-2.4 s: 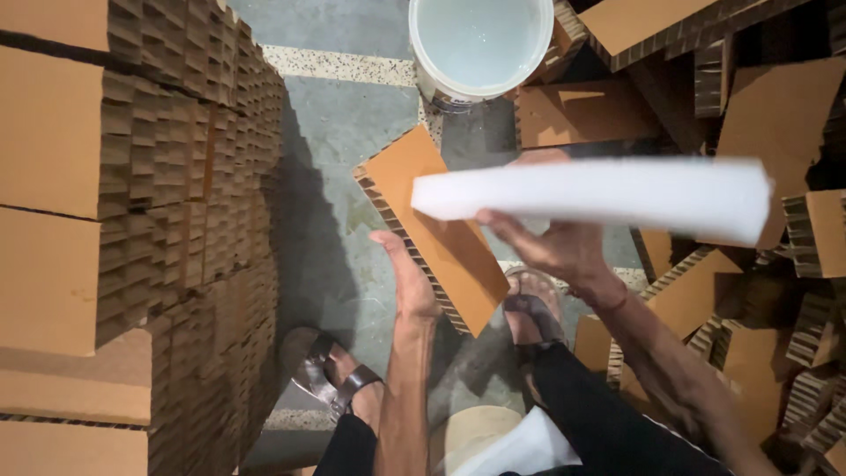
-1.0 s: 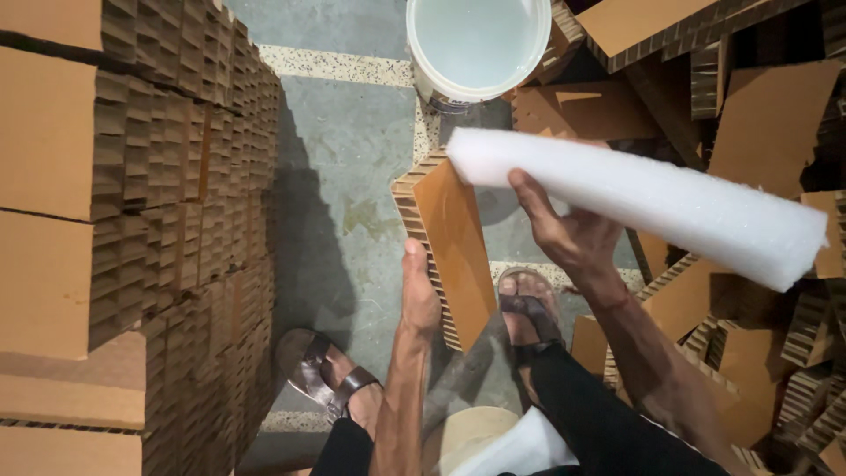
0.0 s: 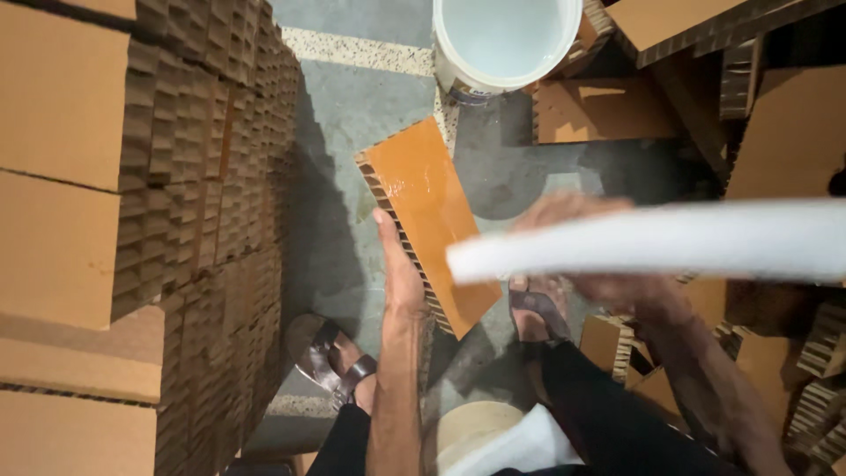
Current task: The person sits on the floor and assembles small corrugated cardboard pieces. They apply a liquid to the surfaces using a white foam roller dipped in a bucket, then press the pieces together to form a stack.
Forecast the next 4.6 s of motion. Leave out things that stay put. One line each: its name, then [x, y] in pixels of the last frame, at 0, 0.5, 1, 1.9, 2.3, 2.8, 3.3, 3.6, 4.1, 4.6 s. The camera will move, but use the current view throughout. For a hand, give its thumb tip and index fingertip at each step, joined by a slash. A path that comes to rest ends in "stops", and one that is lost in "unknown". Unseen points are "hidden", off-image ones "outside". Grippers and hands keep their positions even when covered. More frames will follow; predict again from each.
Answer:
white foam strip: [654, 241] [556, 4] [541, 21] [634, 239] [611, 141] [618, 329] [604, 222] [632, 144] [623, 237] [655, 231]
honeycomb cardboard piece: [428, 225] [441, 237] [430, 228] [411, 207] [436, 217] [424, 211] [460, 233] [455, 235] [422, 214] [418, 211]
left hand: [372, 215]/[419, 195] [376, 222]/[447, 206] [370, 226]/[438, 203] [355, 226]/[417, 204] [379, 226]/[440, 214] [370, 223]/[433, 212] [397, 228]/[462, 220] [401, 226]/[468, 221] [370, 230]/[430, 214] [357, 223]/[422, 202]
right hand: [538, 264]/[538, 248] [525, 34]/[538, 13] [568, 3]/outside [514, 281]/[504, 257] [473, 167]/[478, 143] [513, 330]/[501, 303] [480, 198]/[482, 169] [503, 132]/[510, 110] [499, 243]/[503, 224] [567, 242]/[560, 222]

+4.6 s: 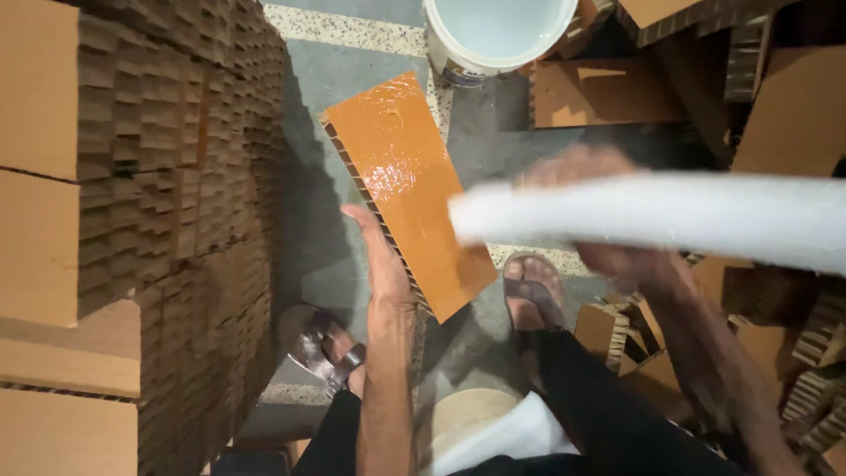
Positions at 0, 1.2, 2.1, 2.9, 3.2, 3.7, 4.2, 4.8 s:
white foam strip: [654, 214] [596, 179] [616, 106] [615, 235] [611, 326] [620, 261] [639, 263] [723, 248]
honeycomb cardboard piece: [410, 196] [388, 188] [424, 189] [401, 178] [393, 179] [390, 180] [377, 188] [386, 184]
left hand: [347, 210]/[415, 186] [330, 213]/[384, 181] [370, 201]/[433, 183] [342, 202]/[400, 179] [340, 199]/[408, 177] [333, 205]/[386, 171] [322, 207]/[375, 178] [324, 200]/[362, 174]
right hand: [561, 227]/[554, 206] [499, 195]/[465, 176] [477, 139]/[490, 102] [510, 275]/[500, 231] [503, 312]/[491, 297] [510, 269]/[504, 229] [530, 279]/[530, 253] [595, 252]/[609, 231]

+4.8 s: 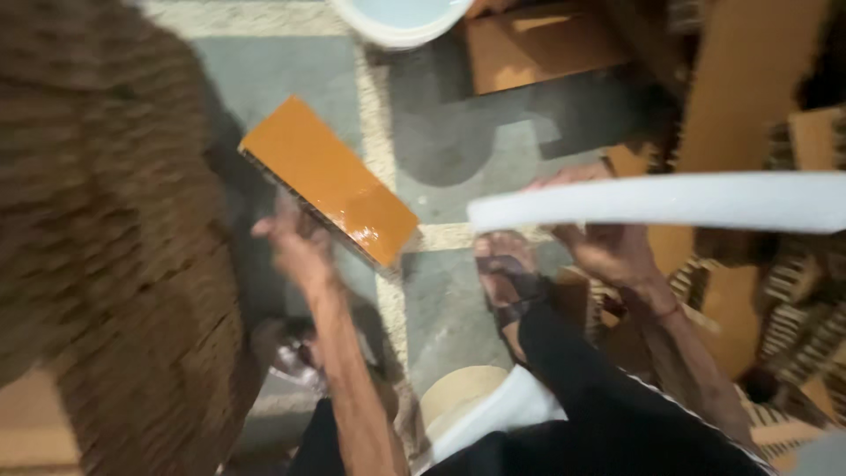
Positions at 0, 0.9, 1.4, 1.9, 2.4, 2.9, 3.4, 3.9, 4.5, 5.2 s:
white foam strip: [661, 200] [798, 159] outside outside outside outside [655, 39] [641, 265] [670, 145] [654, 166]
honeycomb cardboard piece: [330, 181] [312, 165] stops
honeycomb cardboard piece: [671, 249] [651, 232] [563, 217] [540, 211] [343, 161] [369, 139] [427, 182] [429, 149] [430, 171] [390, 149]
left hand: [261, 213]/[301, 177] [609, 256]/[592, 242] [476, 259]/[484, 229] [453, 271]/[470, 238] [384, 284]/[394, 226] [325, 227]/[405, 186] [383, 218]/[438, 206] [390, 219]/[428, 194] [387, 230]/[433, 212] [354, 210]/[422, 188]
right hand: [537, 223]/[547, 199] [710, 160]/[772, 140] outside unknown

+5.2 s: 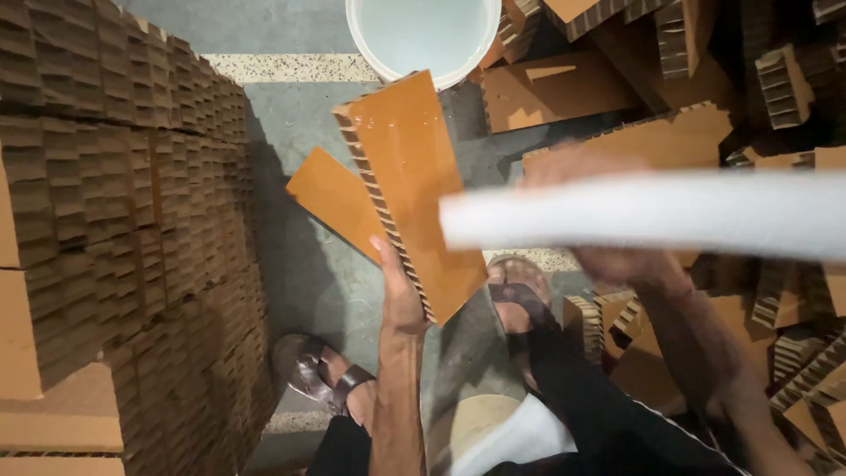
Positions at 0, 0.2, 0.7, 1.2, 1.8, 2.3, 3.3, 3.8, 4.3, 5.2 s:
white foam strip: [648, 212] [622, 126] [604, 328] [584, 289] [617, 124] [601, 303] [634, 93] [525, 69] [445, 52] [605, 266]
honeycomb cardboard piece: [412, 196] [428, 208] [402, 191] [390, 186] [414, 204] [384, 197] [339, 203] [352, 205] [337, 211] [321, 215]
left hand: [375, 240]/[440, 222] [381, 245]/[450, 231] [369, 228]/[425, 212] [365, 230]/[420, 211] [377, 235]/[434, 221] [351, 237]/[398, 208] [316, 249]/[355, 202] [325, 251]/[375, 207] [309, 265]/[367, 210] [325, 277]/[318, 234]
right hand: [544, 243]/[520, 218] [492, 142]/[490, 112] [496, 332]/[487, 305] [460, 297]/[452, 265] [491, 130]/[482, 100] [517, 305]/[491, 275] [492, 141]/[493, 125] unknown

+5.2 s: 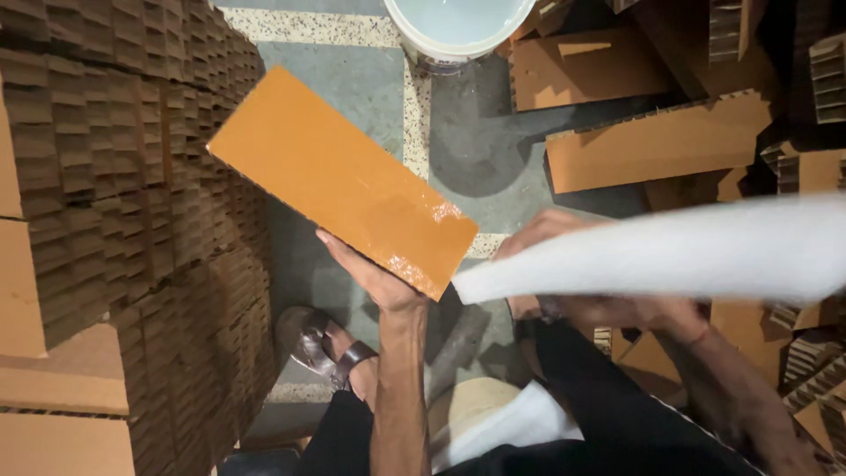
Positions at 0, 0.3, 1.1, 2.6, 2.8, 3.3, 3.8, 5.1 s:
white foam strip: [654, 257] [627, 191] [655, 314] [664, 319] [673, 151] [662, 98] [628, 303] [651, 89]
honeycomb cardboard piece: [344, 182] [347, 171] [345, 168] [395, 171] [418, 179] [450, 198] [421, 175] [373, 177]
left hand: [344, 247]/[338, 202] [339, 242]/[362, 193] [395, 236]/[331, 216] [364, 219]/[399, 187] [387, 223]/[426, 199] [420, 223]/[464, 219] [393, 215]/[434, 201] [341, 226]/[382, 192]
right hand: [527, 284]/[511, 255] [469, 200]/[472, 165] [521, 284]/[519, 252] [531, 293]/[525, 284] [546, 188]/[554, 167] [497, 114]/[512, 81] [535, 311]/[505, 280] [516, 154]/[504, 123]

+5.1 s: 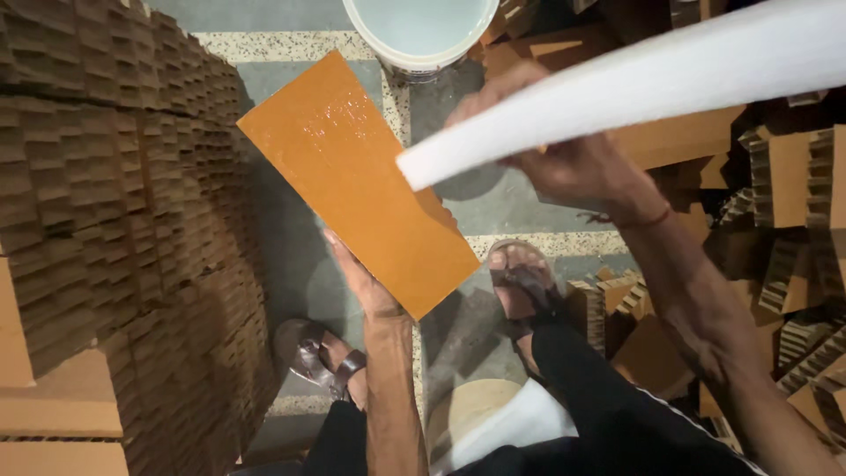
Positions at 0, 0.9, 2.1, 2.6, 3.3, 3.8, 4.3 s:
white foam strip: [621, 87] [696, 178] [737, 44] outside outside [493, 26] [657, 86]
honeycomb cardboard piece: [360, 185] [456, 174] [464, 160] stops
honeycomb cardboard piece: [668, 138] [668, 138] [645, 178] [586, 176] [361, 169] [386, 165] [454, 178]
left hand: [332, 235]/[371, 199] [419, 198]/[448, 180] [620, 213]/[587, 152] [558, 252]/[541, 215] [315, 230]/[371, 180] [337, 221]/[401, 177] [399, 223]/[444, 203]
right hand: [496, 156]/[482, 127] [620, 220]/[625, 184] [627, 84]/[644, 55] outside outside outside/[502, 5] [491, 124]/[506, 102]

